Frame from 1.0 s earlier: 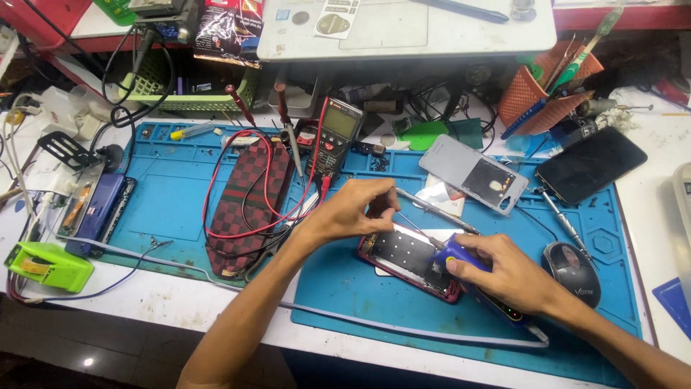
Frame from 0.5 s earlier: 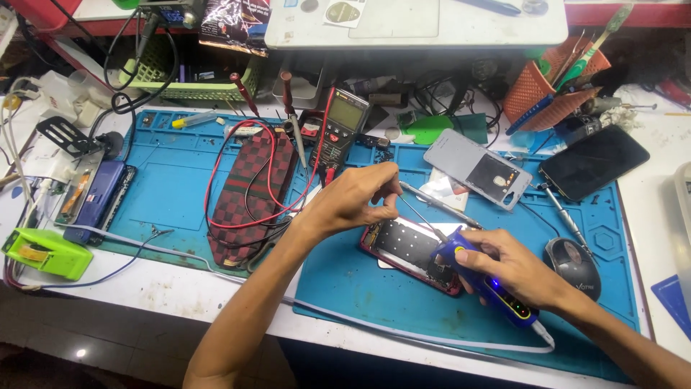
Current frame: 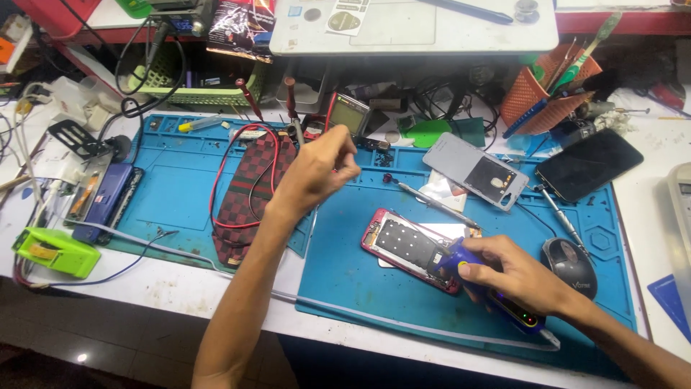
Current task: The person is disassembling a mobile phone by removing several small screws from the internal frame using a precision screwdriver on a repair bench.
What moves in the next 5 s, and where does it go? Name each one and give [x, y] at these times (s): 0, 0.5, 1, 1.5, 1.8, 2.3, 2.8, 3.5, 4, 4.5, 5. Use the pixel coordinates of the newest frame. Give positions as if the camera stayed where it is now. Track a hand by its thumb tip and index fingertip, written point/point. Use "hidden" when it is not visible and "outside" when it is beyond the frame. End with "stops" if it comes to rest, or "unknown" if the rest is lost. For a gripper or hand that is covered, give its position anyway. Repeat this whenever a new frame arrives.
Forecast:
blue corded rotary tool: [488, 283] [488, 274] [495, 253] [475, 233] [441, 231] [354, 192] [343, 190] stops
red opened phone frame: [412, 250] [412, 250] [412, 250] [412, 250] [412, 250] [412, 250] [412, 250] [421, 252] [425, 245] [426, 247] [464, 237]
grey phone back cover: [475, 171] [475, 171] [475, 171] [475, 171] [475, 171] [475, 171] [473, 169] [480, 149] [458, 128] stops
silver precision screwdriver with black cap: [561, 216] [561, 216] [561, 216] [561, 216] [561, 216] [561, 216] [561, 216] [561, 216] [561, 216] [542, 201] [527, 168]
left hand: [352, 156]/[355, 154] [394, 158]/[387, 156] [405, 167]/[392, 169] [493, 235]/[449, 185] [449, 225]/[449, 175] [359, 198]/[362, 166] [360, 191]/[361, 163] [415, 282]/[432, 228] [425, 269]/[445, 227] [424, 273]/[445, 226] [464, 265]/[481, 210]
right hand: [456, 265]/[456, 281] [460, 242]/[454, 260] [471, 216]/[456, 226] [515, 208]/[469, 196] [517, 234]/[458, 190] [509, 199]/[501, 250] [490, 207]/[496, 164] [530, 189]/[524, 189] [589, 162]/[585, 155] [566, 210]/[569, 214] [521, 186]/[525, 167]

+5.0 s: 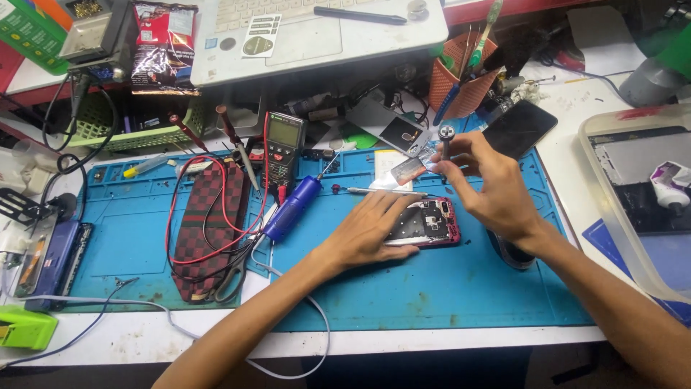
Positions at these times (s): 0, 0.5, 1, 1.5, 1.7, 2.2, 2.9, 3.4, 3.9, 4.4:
red opened phone frame: [412, 224] [400, 224] [395, 222] [397, 225] [397, 226] [397, 226] [397, 225] [398, 230] [399, 232] [394, 235]
silver precision screwdriver with black cap: [446, 149] [411, 189] [426, 168] [417, 178] [416, 177] [414, 182] [454, 151] [436, 150] [398, 207] [384, 200]
left hand: [415, 250]/[419, 196] [392, 261]/[388, 190] [377, 256]/[376, 197] [380, 256]/[380, 205] [381, 256]/[380, 205] [381, 256]/[381, 204] [380, 254]/[387, 199] [381, 240]/[383, 209] [385, 238]/[385, 216] [334, 205]/[344, 181]
right hand: [440, 166]/[440, 149] [410, 204]/[425, 163] [430, 179]/[450, 146] [419, 182]/[431, 155] [416, 182]/[427, 157] [420, 187]/[429, 168] [461, 151]/[481, 128] [451, 156]/[442, 134] [422, 203]/[400, 181] [404, 202]/[406, 191]

